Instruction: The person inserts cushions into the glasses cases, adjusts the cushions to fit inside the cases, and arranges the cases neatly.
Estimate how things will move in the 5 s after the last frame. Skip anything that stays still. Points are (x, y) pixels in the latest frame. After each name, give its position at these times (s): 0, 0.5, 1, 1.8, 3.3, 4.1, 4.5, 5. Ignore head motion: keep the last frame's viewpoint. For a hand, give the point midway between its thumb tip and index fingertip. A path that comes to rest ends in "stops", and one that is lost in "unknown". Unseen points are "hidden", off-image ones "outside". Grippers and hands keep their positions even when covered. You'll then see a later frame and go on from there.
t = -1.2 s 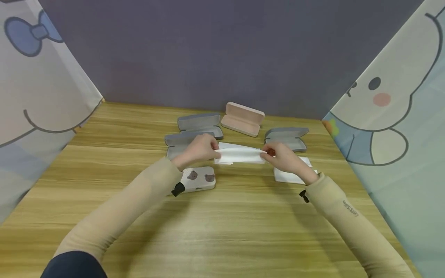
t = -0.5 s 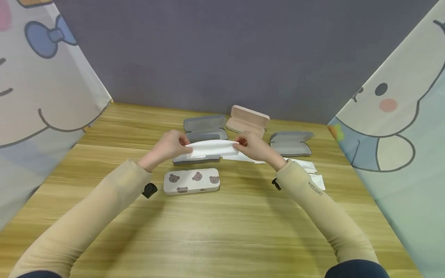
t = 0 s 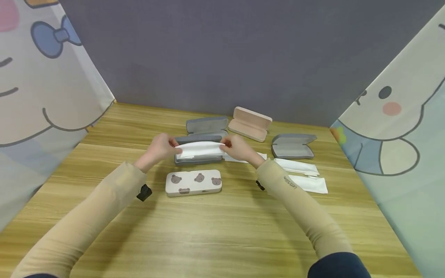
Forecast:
left hand: (176, 152) (175, 155) (174, 158) (172, 155) (174, 143) (175, 148) stops

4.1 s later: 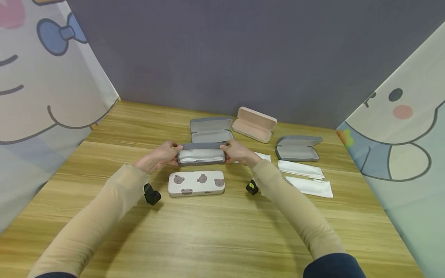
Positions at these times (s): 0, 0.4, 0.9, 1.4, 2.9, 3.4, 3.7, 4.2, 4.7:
gray glasses case: (202, 154) (202, 154) (202, 154) (202, 154) (201, 155) (176, 153) (167, 155) (157, 157) (169, 154)
left hand: (178, 148) (178, 148) (177, 149) (177, 150) (175, 156) (149, 154) (138, 156) (126, 158) (127, 140)
right hand: (220, 147) (221, 146) (221, 148) (220, 150) (218, 155) (193, 158) (185, 156) (176, 155) (184, 153)

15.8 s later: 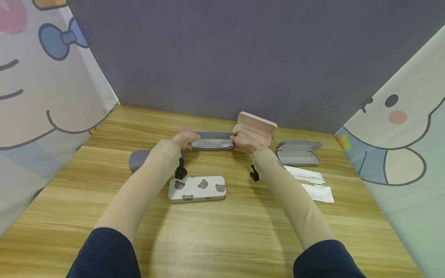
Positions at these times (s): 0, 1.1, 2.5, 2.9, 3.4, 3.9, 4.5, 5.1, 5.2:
gray glasses case: (212, 141) (213, 141) (212, 141) (209, 140) (197, 138) (185, 138) (175, 138) (172, 139) hidden
left hand: (191, 132) (193, 137) (191, 139) (187, 140) (176, 139) (163, 139) (151, 140) (146, 140) unknown
right hand: (229, 139) (229, 141) (229, 142) (223, 142) (213, 143) (202, 143) (192, 143) (188, 143) unknown

